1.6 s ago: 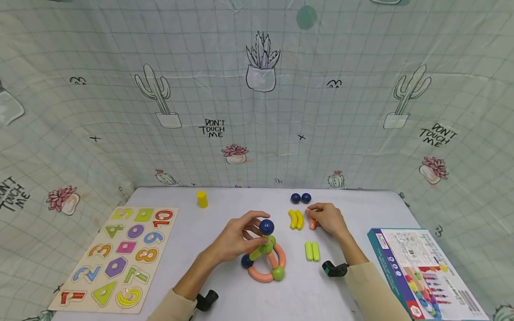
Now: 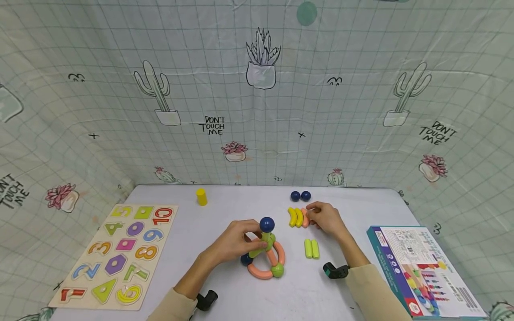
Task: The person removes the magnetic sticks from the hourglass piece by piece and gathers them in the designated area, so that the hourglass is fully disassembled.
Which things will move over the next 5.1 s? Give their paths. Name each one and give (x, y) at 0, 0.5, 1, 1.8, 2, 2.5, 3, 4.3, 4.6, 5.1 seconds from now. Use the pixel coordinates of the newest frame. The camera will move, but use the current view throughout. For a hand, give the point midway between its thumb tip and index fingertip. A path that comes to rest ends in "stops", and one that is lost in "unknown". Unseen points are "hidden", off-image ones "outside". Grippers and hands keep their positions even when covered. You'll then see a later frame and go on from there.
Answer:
dark blue magnetic ball: (267, 225) (267, 225) (267, 224) (267, 225) (266, 224) (266, 224) (267, 223) (302, 186) (318, 191) (318, 195)
right hand: (307, 209) (281, 209) (269, 224) (268, 225) (268, 225) (267, 225) (268, 224) (303, 187) (317, 189) (318, 193)

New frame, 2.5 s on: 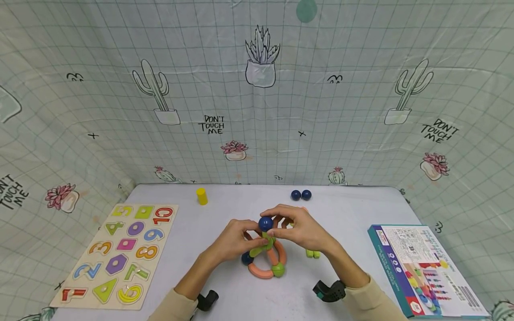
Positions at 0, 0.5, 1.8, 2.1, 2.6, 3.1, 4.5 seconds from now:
dark blue magnetic ball: (266, 224) (267, 223) (302, 185) (319, 190) (319, 194) stops
right hand: (267, 224) (268, 224) (303, 186) (318, 188) (319, 192) (319, 192) (269, 235)

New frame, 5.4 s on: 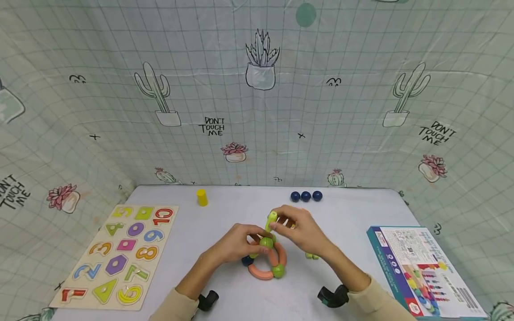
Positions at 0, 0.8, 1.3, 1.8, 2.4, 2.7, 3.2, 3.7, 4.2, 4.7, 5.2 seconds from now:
short lime green magnetic stick: (271, 221) (294, 208) (323, 240) (323, 250) (320, 249) (318, 248) (317, 248) (317, 242) stops
right hand: (272, 221) (295, 205) (321, 234) (321, 245) (319, 244) (318, 242) (316, 241) (307, 230) (268, 242) stops

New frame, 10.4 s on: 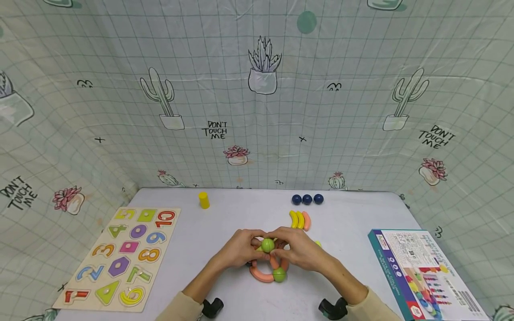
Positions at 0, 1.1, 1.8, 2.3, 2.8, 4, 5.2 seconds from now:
green magnetic ball: (267, 245) (270, 238) (329, 195) stops
short pink magnetic stick: (274, 262) (274, 262) (274, 262) (274, 262) (274, 262) (272, 259) (280, 247)
right hand: (270, 244) (272, 236) (328, 193) (330, 197) (331, 197) (276, 257) (279, 244)

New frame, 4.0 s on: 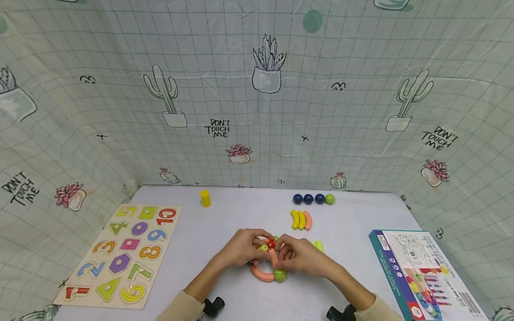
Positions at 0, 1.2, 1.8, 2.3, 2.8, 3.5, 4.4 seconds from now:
short pink magnetic stick: (274, 259) (282, 246) (327, 240) (328, 248) stops
right hand: (278, 257) (281, 243) (324, 239) (324, 248) (323, 247) (324, 244) (272, 246)

